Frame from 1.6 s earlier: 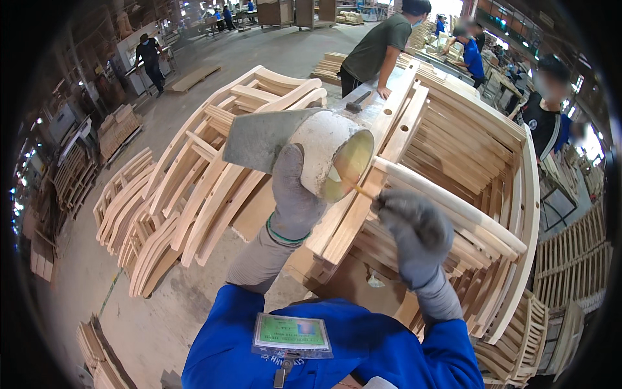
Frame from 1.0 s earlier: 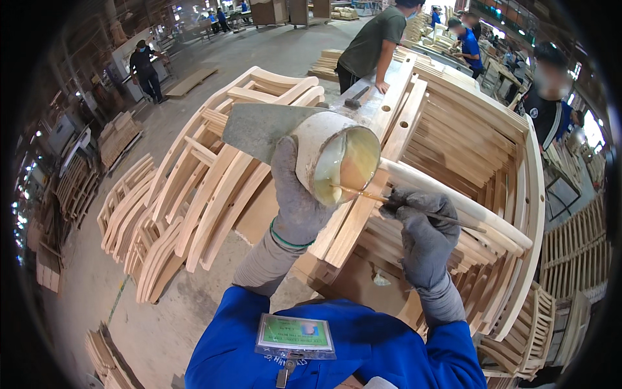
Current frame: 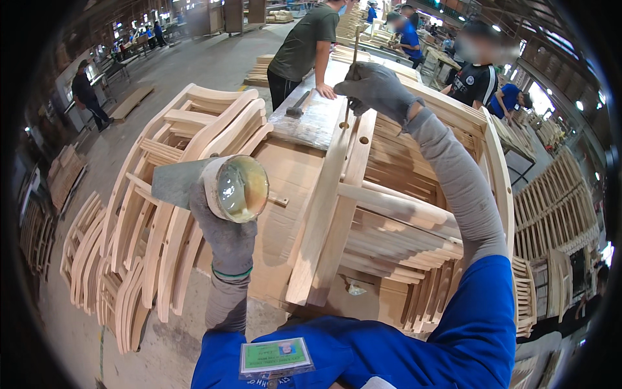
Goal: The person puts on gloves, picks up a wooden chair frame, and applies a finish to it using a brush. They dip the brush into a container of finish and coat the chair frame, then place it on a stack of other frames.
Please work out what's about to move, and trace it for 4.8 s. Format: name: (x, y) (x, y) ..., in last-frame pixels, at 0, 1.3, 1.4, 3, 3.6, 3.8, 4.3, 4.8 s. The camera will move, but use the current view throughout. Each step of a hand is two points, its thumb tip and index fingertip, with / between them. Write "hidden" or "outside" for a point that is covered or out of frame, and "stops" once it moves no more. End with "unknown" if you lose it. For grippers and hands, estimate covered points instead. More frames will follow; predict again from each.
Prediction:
white glue cup with flat grey blade: (234, 188) (252, 179) (256, 177) (276, 185) (280, 184) (273, 184) (289, 188) (323, 178)
thin glue applicator stick: (352, 78) (391, 90) (383, 105) (537, 167) (528, 167) (529, 168) (533, 174) (466, 176)
left hand: (259, 205)/(202, 179) (270, 198)/(228, 163) (272, 201)/(231, 165) (284, 191)/(264, 162) (300, 196)/(262, 164) (298, 197)/(254, 161) (272, 188)/(276, 155) (269, 166)/(302, 144)
right hand: (340, 87)/(348, 93) (377, 95)/(374, 93) (382, 103)/(377, 100) (531, 161)/(535, 164) (522, 167)/(523, 172) (521, 167)/(525, 172) (527, 169)/(529, 172) (446, 188)/(445, 172)

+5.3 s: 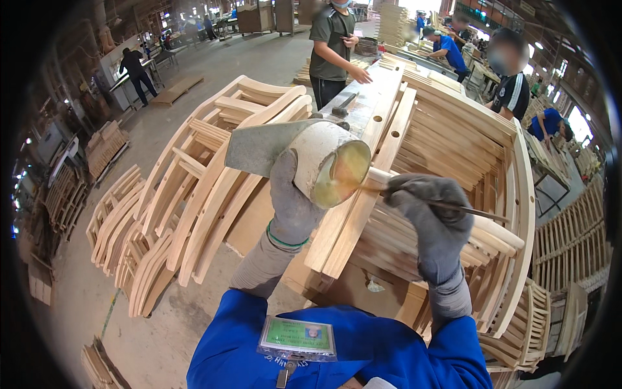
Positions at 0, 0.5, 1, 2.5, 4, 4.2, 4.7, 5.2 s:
white glue cup with flat grey blade: (328, 163) (340, 151) (368, 151) (279, 152) (352, 129) (339, 136) (343, 139) (342, 127)
thin glue applicator stick: (423, 201) (401, 219) (412, 212) (413, 42) (417, 99) (426, 127) (444, 177) (402, 211)
left hand: (276, 153)/(325, 123) (283, 142)/(331, 110) (313, 134)/(355, 111) (257, 148)/(268, 137) (308, 111)/(333, 97) (293, 116)/(326, 98) (286, 131)/(333, 97) (275, 125)/(320, 89)
right hand: (399, 202)/(406, 187) (407, 247)/(418, 235) (417, 223)/(426, 210) (403, 38)/(406, 45) (395, 109)/(397, 95) (395, 143)/(399, 128) (411, 175)/(423, 166) (405, 235)/(417, 227)

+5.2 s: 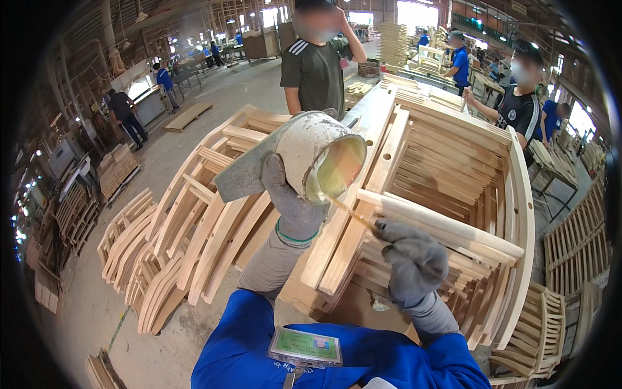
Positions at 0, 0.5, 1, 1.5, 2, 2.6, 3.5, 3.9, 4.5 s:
white glue cup with flat grey blade: (321, 158) (327, 151) (284, 181) (242, 202) (242, 201) (237, 206) (233, 257) (262, 252) hidden
thin glue applicator stick: (377, 230) (412, 170) (535, 113) (527, 120) (526, 123) (524, 120) (556, 179) (530, 388) outside
left hand: (261, 160)/(302, 124) (337, 167)/(307, 136) (267, 182)/(272, 164) (241, 202)/(237, 185) (254, 203)/(243, 184) (236, 206)/(228, 192) (278, 267)/(266, 228) (322, 303)/(330, 268) outside
right hand: (382, 252)/(391, 244) (434, 173)/(432, 162) (529, 108)/(535, 110) (524, 119)/(530, 119) (522, 112)/(534, 116) (517, 118)/(522, 119) (550, 178)/(549, 168) (536, 374)/(545, 362) outside

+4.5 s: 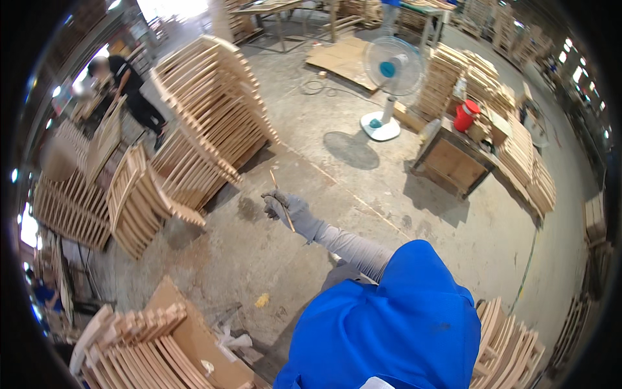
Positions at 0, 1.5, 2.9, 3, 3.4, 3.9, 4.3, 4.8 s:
white glue cup with flat grey blade: hidden (393, 42) (469, 61) (475, 64) (477, 69) (481, 62) (472, 56) (477, 71)
thin glue applicator stick: (283, 201) (475, 132) hidden hidden (519, 70) (492, 70) (500, 68) (500, 72)
flat wooden stirring slat: hidden (493, 89) (495, 90) (501, 82) (515, 66) (505, 65) (502, 61) (511, 62)
left hand: (210, 328)/(188, 318) (396, 44)/(391, 39) (473, 61)/(461, 57) (480, 71)/(470, 58) (469, 60)/(474, 64) (477, 52)/(479, 57) (469, 52)/(466, 50) (477, 65)/(473, 66)
right hand: (269, 202)/(265, 196) (474, 130)/(474, 126) (489, 98)/(489, 95) (496, 88)/(497, 85) (514, 71)/(512, 68) (499, 78)/(495, 72) (495, 68)/(491, 62) (501, 74)/(500, 71)

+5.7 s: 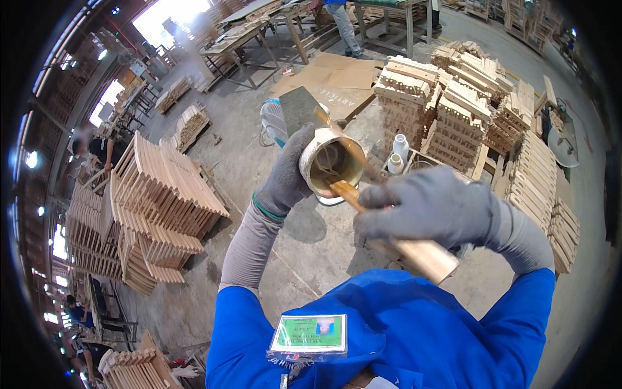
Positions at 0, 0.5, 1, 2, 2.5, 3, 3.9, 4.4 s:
white glue cup with flat grey blade: (331, 163) (336, 147) (335, 144) (324, 140) (313, 146) (316, 149) (313, 126) (305, 144)
thin glue applicator stick: (367, 170) (385, 165) (412, 163) (476, 158) (328, 234) (346, 173) (423, 172) (445, 156)
flat wooden stirring slat: (391, 229) (396, 215) (428, 189) (436, 175) (364, 236) (405, 202) (382, 199) (419, 148)
left hand: (337, 187)/(327, 132) (337, 171)/(319, 117) (327, 160)/(311, 119) (263, 127)/(306, 104) (266, 132)/(303, 106) (293, 140)/(301, 112) (270, 126)/(295, 105) (278, 144)/(298, 127)
right hand: (390, 228)/(362, 224) (395, 216)/(374, 209) (413, 203)/(390, 174) (416, 198)/(430, 175) (371, 244)/(363, 220) (393, 213)/(387, 178) (393, 227)/(378, 220) (437, 148)/(428, 144)

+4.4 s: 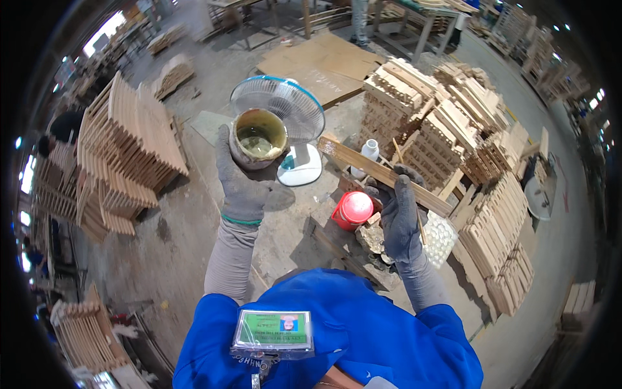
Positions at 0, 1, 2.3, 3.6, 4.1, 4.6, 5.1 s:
white glue cup with flat grey blade: (258, 138) (160, 352) outside hidden hidden hidden outside
thin glue applicator stick: (410, 193) hidden outside hidden hidden hidden outside
flat wooden stirring slat: (384, 175) (159, 324) hidden hidden hidden hidden hidden
left hand: (228, 133)/(256, 117) (150, 358)/(147, 345) unknown
right hand: (403, 182)/(396, 173) (161, 323)/(153, 314) outside unknown

